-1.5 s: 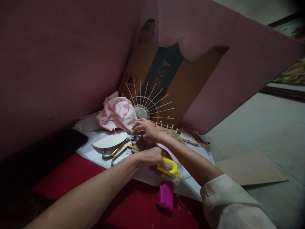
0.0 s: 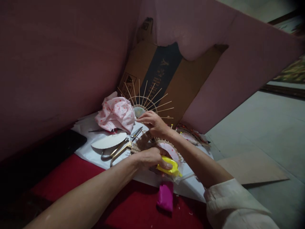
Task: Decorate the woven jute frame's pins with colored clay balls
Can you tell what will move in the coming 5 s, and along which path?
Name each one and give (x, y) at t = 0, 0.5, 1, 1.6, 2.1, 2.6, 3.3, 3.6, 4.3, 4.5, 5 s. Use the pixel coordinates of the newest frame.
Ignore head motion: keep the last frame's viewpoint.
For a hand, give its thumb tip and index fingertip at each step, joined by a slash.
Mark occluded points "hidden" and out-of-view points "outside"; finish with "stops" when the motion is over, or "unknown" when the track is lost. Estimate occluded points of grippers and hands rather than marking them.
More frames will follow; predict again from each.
yellow clay packet: (170, 167) (171, 156) (172, 145) (171, 143) (170, 144) (169, 149) (168, 149) (167, 147) (168, 151) stops

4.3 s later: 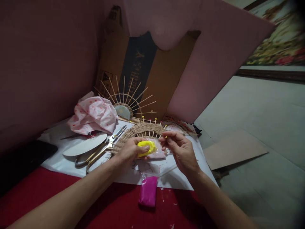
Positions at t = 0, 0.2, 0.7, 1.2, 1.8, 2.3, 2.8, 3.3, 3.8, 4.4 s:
right hand: (167, 137)/(165, 136) (166, 138)/(166, 139) (168, 141)/(171, 143) (162, 142)/(162, 142) (157, 148)/(154, 145) (166, 136)/(165, 140) (165, 140)/(164, 137) (167, 139)/(167, 141) (168, 140)/(171, 143) (167, 139)/(167, 141)

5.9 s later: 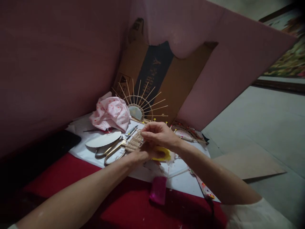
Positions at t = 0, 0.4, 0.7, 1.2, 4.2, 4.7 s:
yellow clay packet: hidden (161, 152) (161, 151) (161, 152) hidden (161, 144)
right hand: (141, 135)/(143, 136) (124, 135)/(121, 138) (125, 130)/(120, 132) (127, 131)/(123, 133) (126, 138)/(118, 140) unknown

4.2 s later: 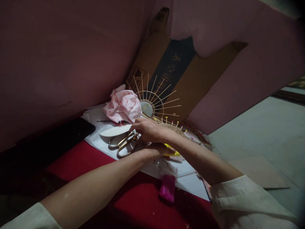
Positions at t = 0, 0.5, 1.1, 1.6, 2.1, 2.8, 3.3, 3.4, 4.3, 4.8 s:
yellow clay packet: hidden (177, 143) (181, 142) (182, 149) (179, 150) (179, 150) (177, 150) (178, 152) (177, 155) (177, 158)

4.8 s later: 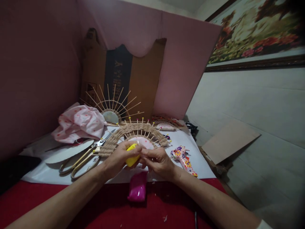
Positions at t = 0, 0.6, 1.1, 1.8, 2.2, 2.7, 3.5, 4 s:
yellow clay packet: (133, 155) (135, 155) (136, 151) (139, 155) (139, 156) (140, 157) (139, 158) (140, 156)
left hand: (143, 147)/(144, 156) (145, 149)/(147, 155) (143, 143)/(146, 146) (144, 147)/(144, 147) (144, 148)/(145, 147) (145, 149)/(145, 148) (146, 149)/(144, 149) (145, 145)/(142, 145)
right hand: (140, 161)/(133, 152) (142, 159)/(138, 145) (144, 150)/(147, 147) (146, 148)/(147, 149) (145, 148)/(146, 150) (144, 149)/(146, 151) (145, 149)/(146, 152) (146, 147)/(149, 150)

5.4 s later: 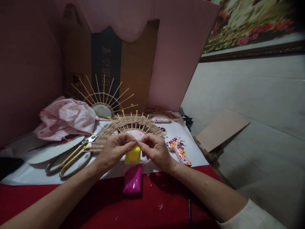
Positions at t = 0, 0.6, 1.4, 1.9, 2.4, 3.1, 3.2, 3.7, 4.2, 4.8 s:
yellow clay packet: (133, 153) (135, 149) (133, 151) (105, 129) (85, 133) (49, 141) stops
magenta clay packet: (132, 180) (132, 180) (132, 180) (132, 180) (133, 182) (135, 145) (140, 134) (141, 137) stops
left hand: (139, 143)/(137, 144) (137, 139)/(135, 140) (137, 141)/(137, 142) (112, 114)/(111, 116) unknown
right hand: (137, 143)/(141, 147) (141, 140)/(144, 143) (140, 140)/(142, 144) (138, 145)/(139, 151) (135, 163)/(139, 163) (144, 137)/(144, 138) (141, 137)/(145, 145) (139, 140)/(138, 147) (139, 141)/(142, 151) (139, 141)/(139, 149)

